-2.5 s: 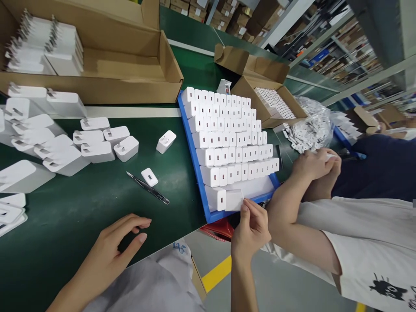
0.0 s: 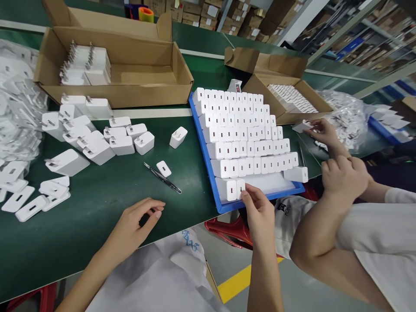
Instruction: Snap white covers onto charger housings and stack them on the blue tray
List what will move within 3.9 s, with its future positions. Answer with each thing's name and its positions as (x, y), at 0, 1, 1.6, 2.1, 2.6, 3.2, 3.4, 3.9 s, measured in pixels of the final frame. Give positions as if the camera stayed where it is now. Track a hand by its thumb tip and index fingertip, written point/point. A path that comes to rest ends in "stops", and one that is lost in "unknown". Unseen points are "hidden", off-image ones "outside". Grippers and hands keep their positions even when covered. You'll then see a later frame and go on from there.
white charger with cover fitted: (240, 188) (233, 179) stops
open white charger housing: (178, 136) (137, 172) (126, 204) (96, 200) (84, 209) (125, 206) stops
white cover with USB slot: (164, 169) hidden (160, 161) (157, 158) (143, 158) (143, 203) (135, 214) (130, 196)
black metal tweezers: (162, 178) (162, 178) (162, 178) (157, 173) (151, 170) stops
left hand: (161, 208)/(166, 209) (106, 218)/(96, 180) (131, 214)/(129, 192) (68, 185)/(117, 170) (60, 218)/(99, 194) (129, 212)/(124, 189) (129, 216)/(123, 187) (132, 213)/(127, 186)
right hand: (242, 189)/(240, 185) (138, 147)/(130, 158) (166, 160)/(167, 163) (157, 158)/(159, 159) (145, 159)/(144, 154) (147, 186)/(125, 199) (142, 196)/(110, 206) (141, 182)/(122, 192)

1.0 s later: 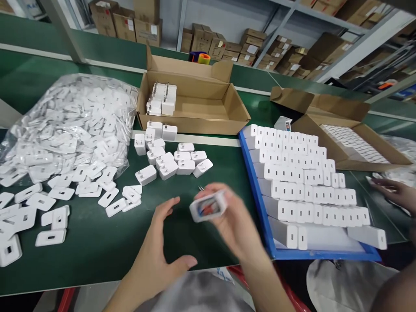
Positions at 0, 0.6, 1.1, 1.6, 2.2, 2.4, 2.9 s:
open white charger housing: (209, 206) (190, 232) (177, 225) (171, 232) (187, 233) stops
white cover with USB slot: hidden (210, 192) (210, 189) (214, 194) (221, 241) (214, 251) (210, 231)
left hand: (190, 248)/(176, 206) (201, 247)/(200, 224) (168, 210)/(193, 201) (174, 243)/(182, 221) (199, 244)/(188, 216) (202, 249)/(190, 215) (202, 246)/(193, 215)
right hand: (223, 189)/(204, 192) (217, 192)/(215, 195) (209, 189)/(210, 190) (214, 194)/(213, 189) (218, 223)/(204, 232) (215, 232)/(191, 235) (216, 219)/(202, 225)

